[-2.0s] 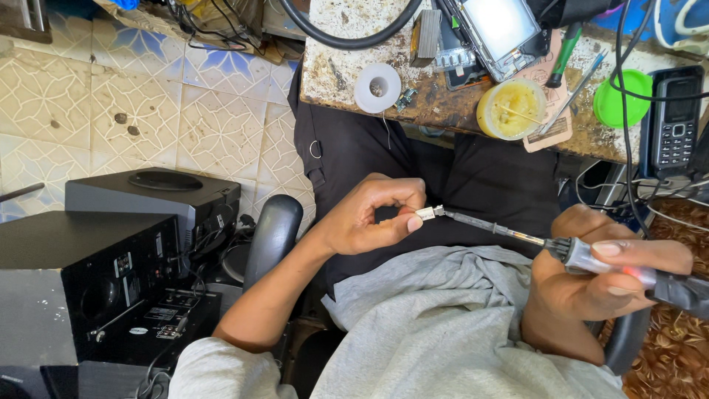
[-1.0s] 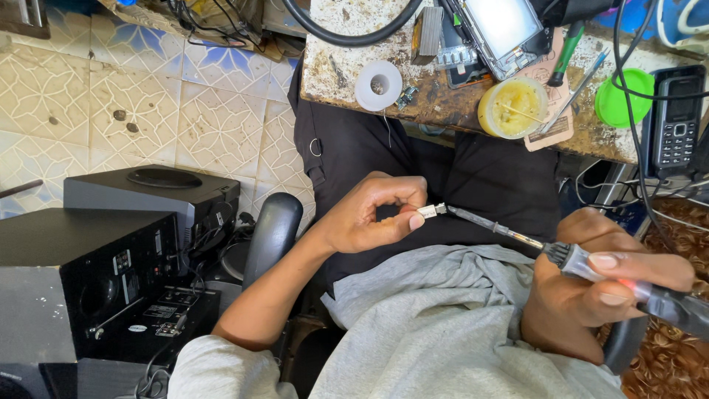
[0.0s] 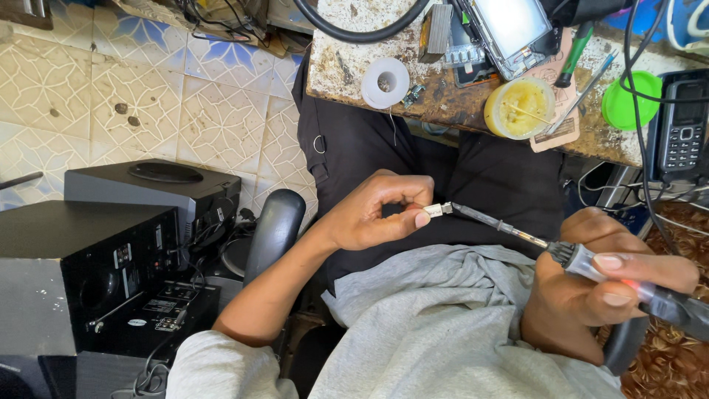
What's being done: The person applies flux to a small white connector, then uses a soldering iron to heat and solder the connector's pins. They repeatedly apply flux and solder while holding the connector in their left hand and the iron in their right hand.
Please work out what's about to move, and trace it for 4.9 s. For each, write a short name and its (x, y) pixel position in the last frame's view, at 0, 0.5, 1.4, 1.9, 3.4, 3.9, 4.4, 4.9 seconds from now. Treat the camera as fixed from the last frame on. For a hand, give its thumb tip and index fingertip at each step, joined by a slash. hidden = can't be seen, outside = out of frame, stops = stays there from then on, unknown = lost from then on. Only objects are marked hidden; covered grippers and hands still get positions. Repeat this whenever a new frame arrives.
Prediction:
small white connector: (436, 209) (436, 210) (438, 212) (439, 211) (438, 220) stops
soldering iron: (576, 259) (576, 258) (580, 258) (579, 256) (585, 253) (584, 253) (585, 253) (591, 254)
right hand: (615, 278)/(613, 261) (618, 278)/(611, 260) (625, 283)/(621, 260) (623, 275)/(619, 255) (624, 274)/(604, 275) (571, 241)/(614, 279) (608, 266)/(610, 264) (636, 272)/(619, 264)

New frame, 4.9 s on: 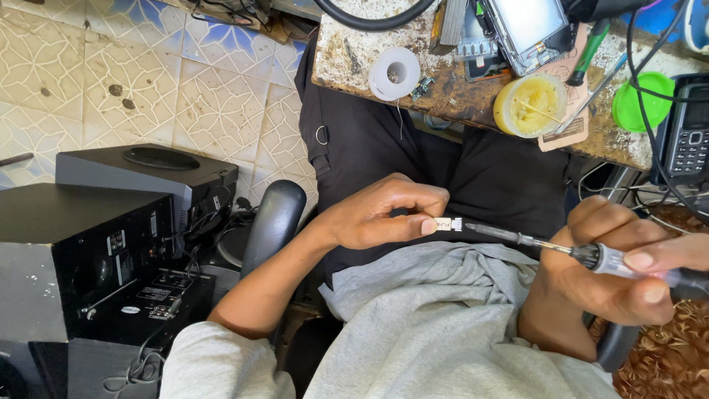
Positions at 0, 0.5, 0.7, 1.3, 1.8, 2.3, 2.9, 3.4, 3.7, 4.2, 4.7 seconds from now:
soldering iron: (599, 258) (595, 248) stops
right hand: (648, 279)/(627, 269) (642, 262)/(625, 250) (643, 263)/(623, 251) (638, 259)/(621, 248) (634, 258)/(621, 247) (639, 262)/(623, 250) (640, 263)/(623, 251) (639, 264)/(623, 254) (642, 267)/(621, 256) (646, 267)/(621, 256) (640, 265)/(620, 253)

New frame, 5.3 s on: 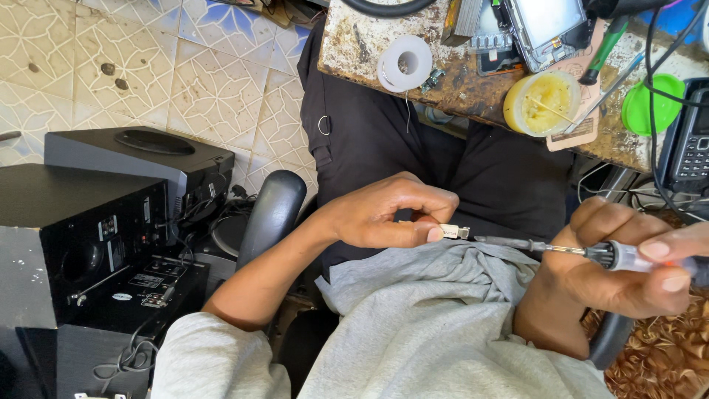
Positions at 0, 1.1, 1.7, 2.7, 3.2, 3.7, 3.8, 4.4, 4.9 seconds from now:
right hand: (668, 272)/(637, 256) (659, 277)/(625, 272) (669, 279)/(639, 265) (656, 279)/(624, 267) (660, 279)/(624, 261) (657, 278)/(622, 262) (660, 279)/(621, 261) (659, 280)/(623, 264) (654, 283)/(623, 265)

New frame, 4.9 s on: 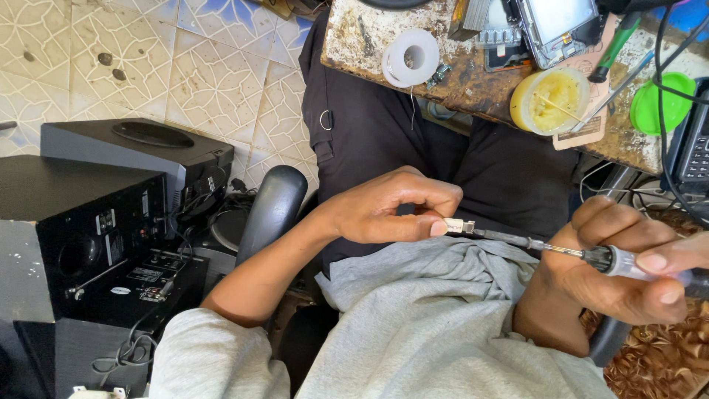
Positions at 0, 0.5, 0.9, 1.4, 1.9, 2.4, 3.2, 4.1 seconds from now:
small white connector: (456, 226) (457, 224) (458, 223) (460, 221) (460, 214) (466, 187) (470, 153) (470, 160)
soldering iron: (613, 260) (613, 260) (613, 266) (615, 265) (609, 264) (630, 212) (627, 102) (638, 161)
thin wooden flux stick: (558, 107) (558, 107) (558, 107) (558, 107) (558, 107) (558, 107) (584, 104) (567, 147)
left hand: (447, 227)/(416, 224) (449, 227)/(417, 222) (448, 227)/(418, 221) (450, 224)/(417, 220) (453, 220)/(416, 215) (456, 191)/(428, 202) (457, 163)/(452, 178) (457, 170)/(457, 182)
right hand: (663, 288)/(630, 267) (664, 285)/(632, 268) (665, 295)/(636, 272) (670, 293)/(638, 269) (666, 293)/(630, 274) (649, 250)/(669, 241) (570, 125)/(595, 106) (571, 158)/(602, 164)

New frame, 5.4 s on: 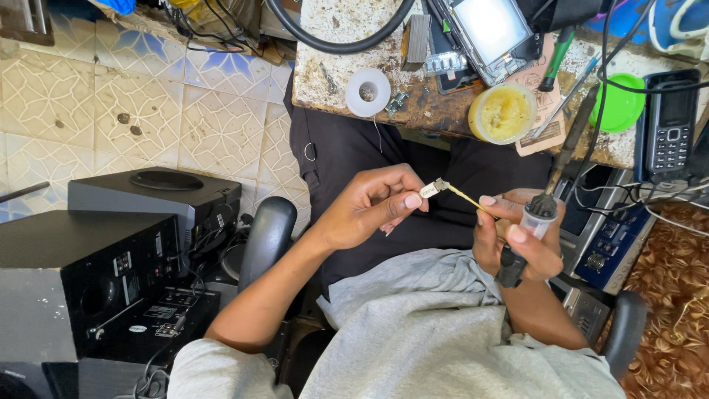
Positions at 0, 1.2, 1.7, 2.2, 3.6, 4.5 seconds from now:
soldering iron: (541, 211) (552, 213) (565, 210) (555, 209) (555, 206) (560, 201)
right hand: (478, 214)/(507, 226) (483, 212)/(519, 233) (494, 213)/(530, 233) (489, 210)/(525, 228) (492, 207)/(525, 226) (490, 202)/(525, 223)

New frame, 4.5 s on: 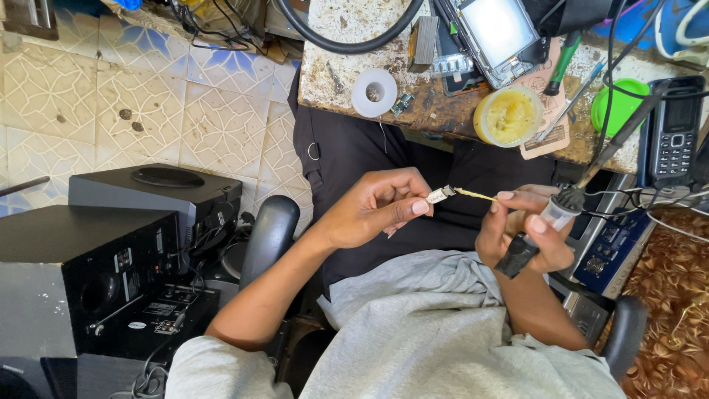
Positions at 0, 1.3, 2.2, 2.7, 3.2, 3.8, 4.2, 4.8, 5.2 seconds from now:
soldering iron: (565, 205) (559, 204) (562, 208) (606, 155) (551, 186) (552, 194) (549, 191) (565, 145) (580, 115)
thin wooden flux stick: (480, 196) (478, 201) (478, 203) (533, 161) (478, 182) (477, 188) (477, 189) (498, 149) (520, 129)
right hand: (494, 205)/(530, 226) (491, 207)/(527, 222) (499, 202)/(531, 219) (547, 164)/(570, 168) (500, 184)/(520, 196) (501, 191)/(521, 210) (498, 192)/(518, 209) (520, 153)/(533, 155) (546, 133)/(550, 122)

